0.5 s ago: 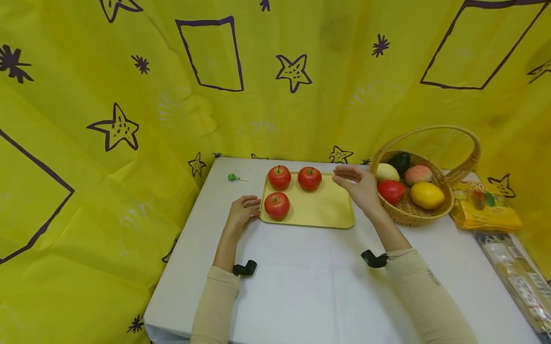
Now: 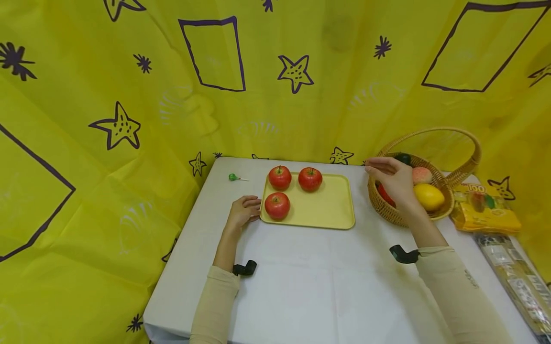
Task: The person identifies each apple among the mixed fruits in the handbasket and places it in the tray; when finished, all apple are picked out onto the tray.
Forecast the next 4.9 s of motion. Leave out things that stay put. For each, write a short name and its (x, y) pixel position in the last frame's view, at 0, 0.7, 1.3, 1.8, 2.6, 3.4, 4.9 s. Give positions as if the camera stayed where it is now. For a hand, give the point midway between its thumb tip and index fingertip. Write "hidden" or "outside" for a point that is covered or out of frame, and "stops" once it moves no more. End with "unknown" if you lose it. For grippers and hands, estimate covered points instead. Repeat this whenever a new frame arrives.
red apple: (385, 194) (385, 194) (385, 194) (385, 194) (391, 194) (396, 198) (403, 189)
right hand: (373, 163) (403, 154) (401, 169) (398, 181) (398, 190) (394, 192) (414, 180)

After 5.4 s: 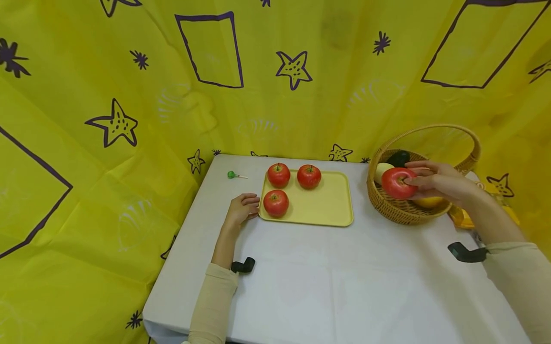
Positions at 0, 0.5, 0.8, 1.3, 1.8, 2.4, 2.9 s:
red apple: (399, 183) (384, 182) (371, 181) (353, 181) (336, 186) (324, 193) hidden
right hand: (412, 174) (396, 173) (383, 172) (364, 172) (345, 177) (334, 185) unknown

